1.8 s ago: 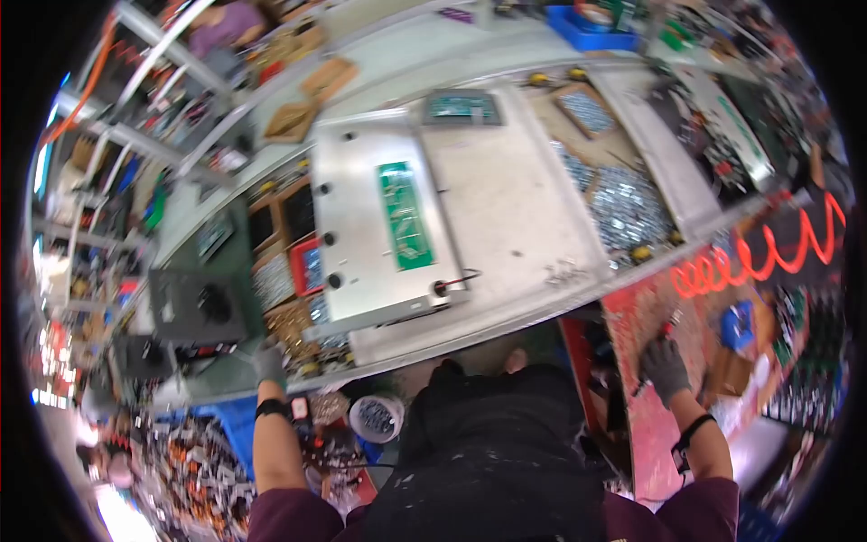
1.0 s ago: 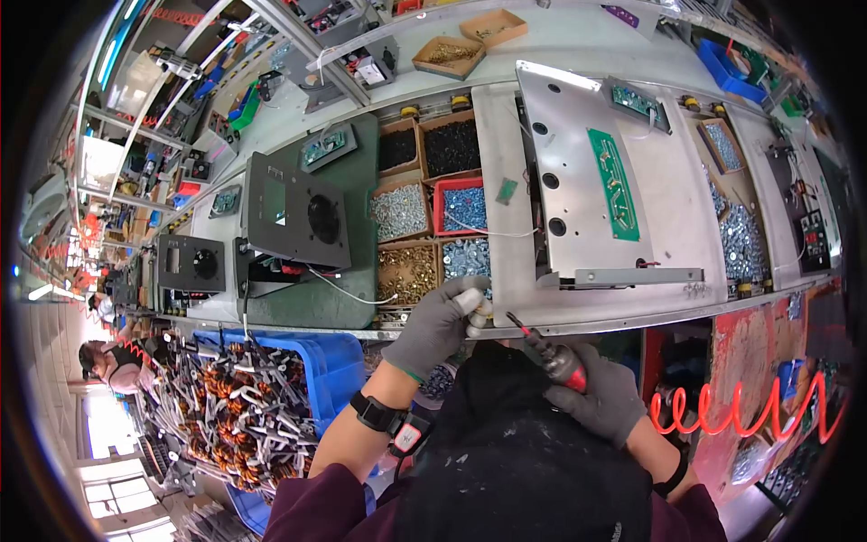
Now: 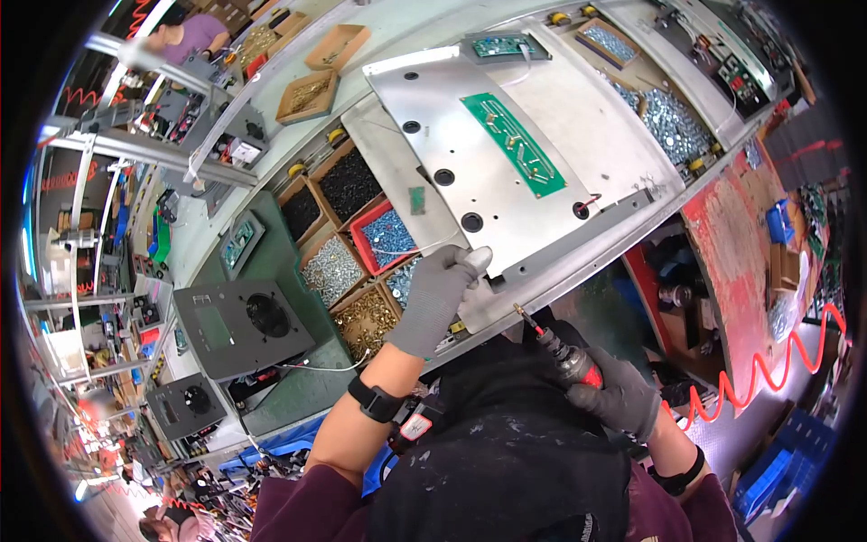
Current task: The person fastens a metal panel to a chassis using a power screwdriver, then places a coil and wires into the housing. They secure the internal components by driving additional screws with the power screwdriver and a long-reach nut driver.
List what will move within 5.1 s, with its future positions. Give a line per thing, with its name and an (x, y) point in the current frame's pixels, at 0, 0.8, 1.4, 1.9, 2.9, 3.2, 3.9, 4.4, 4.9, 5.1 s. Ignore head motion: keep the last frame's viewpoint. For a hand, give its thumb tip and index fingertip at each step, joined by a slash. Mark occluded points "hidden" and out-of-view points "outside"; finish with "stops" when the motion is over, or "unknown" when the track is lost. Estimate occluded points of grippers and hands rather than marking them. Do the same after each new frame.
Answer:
red pneumatic screwdriver: (576, 363) (552, 367) (587, 381) (650, 172) (567, 123) (573, 126) (592, 380) (541, 371) (541, 367) (552, 379)
left hand: (480, 254)/(474, 270) (486, 278)/(489, 277) (483, 274)/(488, 288) (481, 270)/(484, 285) (475, 276)/(473, 295) (481, 278)/(476, 289) (478, 281)/(482, 286) (480, 280)/(479, 290) (472, 284)/(480, 273) (473, 300)/(486, 286)
right hand: (565, 398)/(579, 361) (535, 402)/(552, 364) (578, 407)/(584, 382) (643, 148)/(630, 173) (554, 89)/(549, 120) (562, 89)/(552, 118) (578, 410)/(585, 372) (523, 403)/(537, 369) (522, 393)/(537, 370) (529, 411)/(546, 368)

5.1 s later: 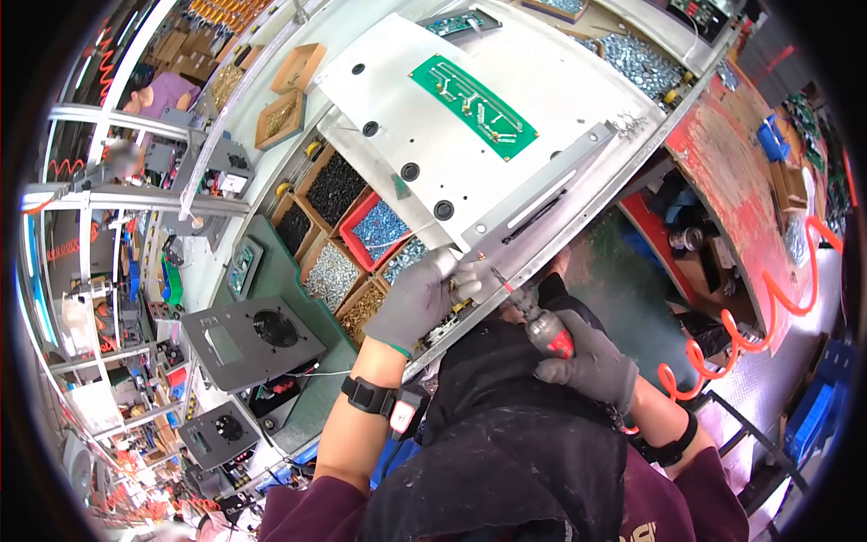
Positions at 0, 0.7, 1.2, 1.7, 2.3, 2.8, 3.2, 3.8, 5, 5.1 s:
silver metal chassis with green circuit board: (447, 135) (448, 132) (448, 132) (448, 132) (437, 123) (435, 150) (435, 151) (436, 120) stops
red pneumatic screwdriver: (553, 335) (549, 349) (585, 332) (639, 255) (637, 245) (642, 248) (649, 230) (736, 183) (720, 167) (722, 161)
left hand: (454, 266)/(467, 251) (482, 273)/(492, 273) (511, 267)/(525, 270) (370, 144)/(379, 131) (546, 162)/(567, 138) (556, 156)/(555, 147) (551, 146)/(552, 143) (373, 88)/(370, 72) (397, 232)/(386, 230) (391, 234)/(385, 233)
right hand: (532, 372)/(547, 325) (533, 384)/(547, 346) (572, 361)/(575, 335) (626, 278)/(631, 255) (627, 274)/(632, 239) (622, 277)/(631, 231) (634, 254)/(641, 211) (724, 179)/(732, 177) (711, 147)/(710, 156) (713, 145)/(712, 154)

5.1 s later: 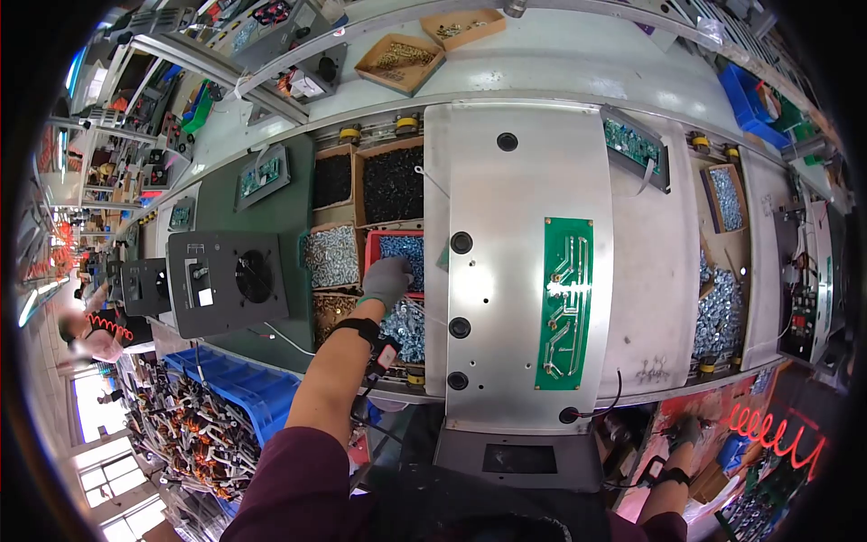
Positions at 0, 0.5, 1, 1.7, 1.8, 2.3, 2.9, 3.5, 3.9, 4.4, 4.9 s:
red pneumatic screwdriver: (687, 428) (821, 371) (562, 387) (415, 412) (433, 407) (495, 324) (434, 385) (375, 467) (430, 458) (433, 472) outside
left hand: (408, 279)/(404, 269) (366, 277)/(376, 264) (403, 278)/(426, 289) (446, 271)/(465, 325) (441, 272)/(465, 323) (407, 293)/(425, 286) (420, 312)/(446, 327) (422, 336)/(442, 377) (397, 332)/(432, 364) (391, 351)/(419, 376) (445, 375)/(446, 353)
right hand: (695, 412)/(687, 417) (811, 388)/(822, 362) (580, 520)/(683, 252) (384, 445)/(451, 367) (401, 421)/(457, 354) (451, 322)/(443, 293) (410, 378)/(396, 341) (367, 472)/(365, 427) (427, 462)/(388, 446) (416, 470)/(396, 458) outside/(488, 531)

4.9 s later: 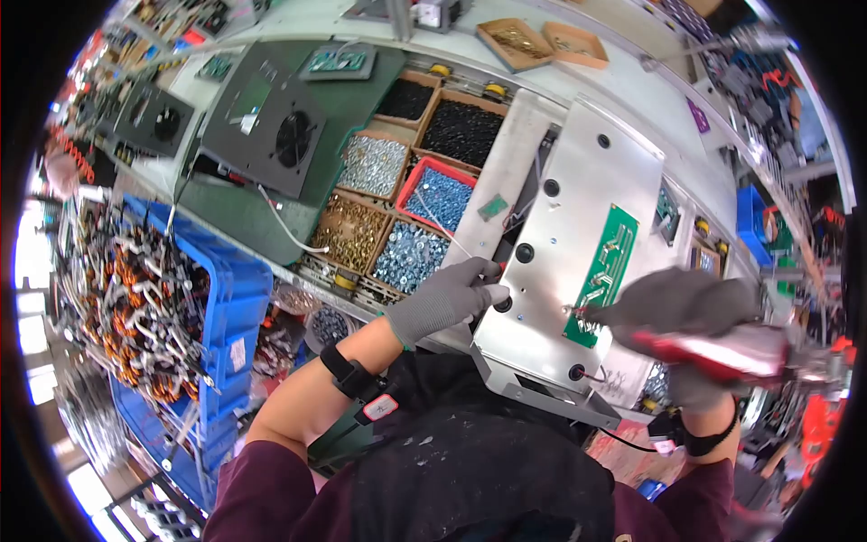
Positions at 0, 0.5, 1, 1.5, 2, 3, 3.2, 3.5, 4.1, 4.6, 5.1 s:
silver metal chassis with green circuit board: (566, 264) (565, 264) (577, 277) (587, 264) (584, 285) (559, 270) (562, 279) (565, 306) (558, 312) (560, 307) (564, 306)
red pneumatic screwdriver: (704, 347) (624, 440) (643, 438) hidden hidden hidden hidden hidden hidden hidden hidden
red and black wire with white connector: hidden hidden hidden hidden (521, 153) (486, 188) (460, 161) (471, 180) (495, 221) (514, 255) (512, 261)
left hand: (505, 289)/(495, 277) (517, 309)/(509, 279) (491, 246)/(491, 240) (502, 194)/(505, 185) (516, 331)/(534, 327) (463, 161)/(468, 174) (435, 137)/(452, 146) (489, 251)/(506, 244) (493, 266)/(516, 227) (502, 250)/(526, 230) (512, 250)/(526, 249)
right hand: (682, 387)/(696, 324) (618, 430)/(638, 425) (641, 429)/(655, 427) (659, 408)/(635, 406) (729, 374)/(715, 380) (579, 285)/(587, 286) (554, 274)/(557, 272) (569, 257)/(572, 247) (560, 256)/(571, 246) (551, 251)/(564, 235) (550, 248)/(562, 233)

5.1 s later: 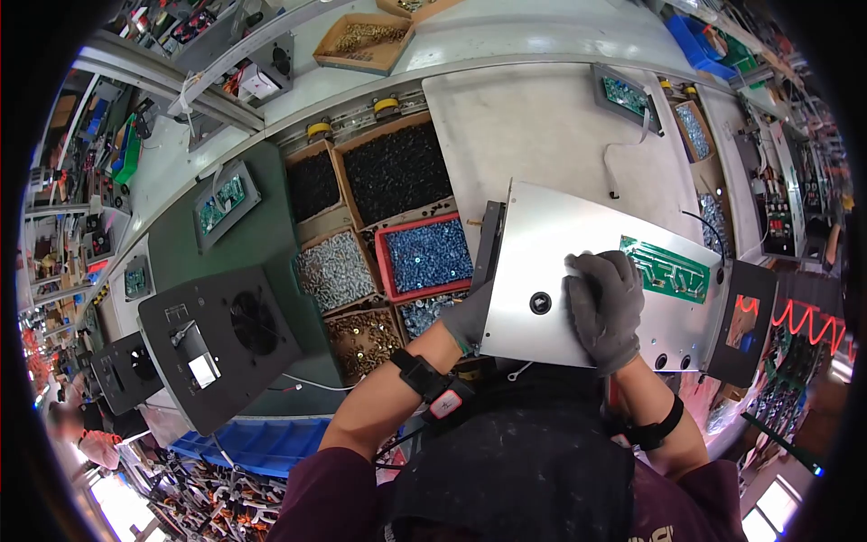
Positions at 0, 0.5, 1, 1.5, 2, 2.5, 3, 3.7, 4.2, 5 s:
silver metal chassis with green circuit board: (603, 280) (598, 282) (570, 283) (588, 290) (641, 228) (750, 277) (787, 235) (776, 205) (762, 210) (762, 210)
white conveyor pallet: (569, 183) (569, 183) (569, 183) (569, 183) (569, 183) (589, 238) (659, 217) (729, 210) (714, 215) (714, 215)
red and black wire with white connector: (540, 302) (548, 298) (583, 291) (757, 120) stops
green conveyor pallet: (237, 291) (237, 291) (237, 291) (237, 291) (237, 291) (237, 291) (237, 291) (237, 291) (237, 291) (275, 303)
left hand: (534, 293)/(543, 273) (535, 297)/(549, 275) (504, 289)/(519, 270) (464, 305)/(461, 296) (457, 197)/(456, 190) (494, 322)/(476, 320) (583, 300)/(561, 304) (672, 285)/(663, 271) (388, 358)/(365, 358) (375, 357)/(334, 375)
right hand: (576, 283)/(579, 263) (579, 282)/(580, 264) (529, 311)/(525, 288) (718, 262)/(718, 228) (771, 370)/(780, 349) (762, 337)/(761, 349) (797, 291)/(794, 303) (771, 340)/(777, 335) (674, 345)/(673, 341) (609, 341)/(607, 336)

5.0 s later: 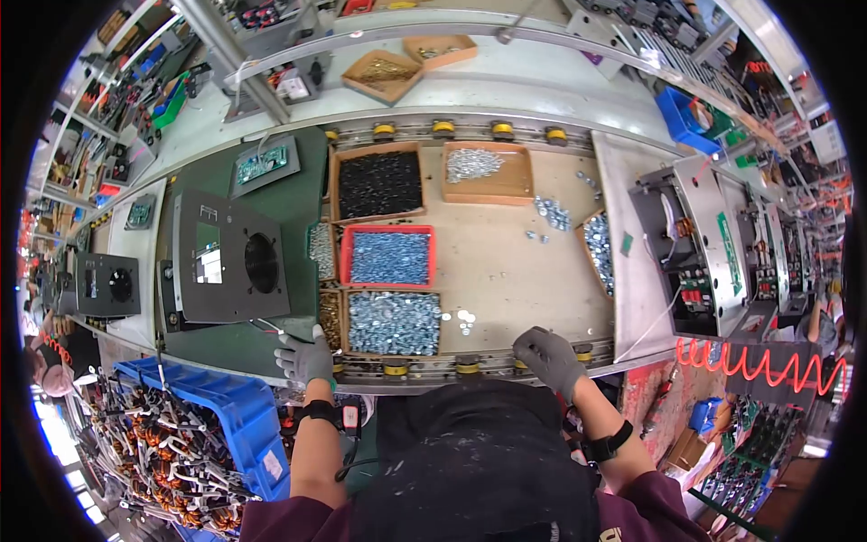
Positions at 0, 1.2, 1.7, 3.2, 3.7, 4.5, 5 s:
green conveyor pallet: (251, 251) (333, 263) stops
left hand: (317, 329)/(278, 336) (562, 265)/(547, 260) (642, 258)/(629, 250) (578, 179)/(559, 166) (570, 171)/(550, 156) (546, 403)/(550, 382) (458, 476)/(451, 462)
right hand: (521, 349)/(522, 348) (499, 489)/(492, 480) (436, 508)/(423, 505) outside outside (601, 275)/(600, 270) (601, 262)/(598, 257)

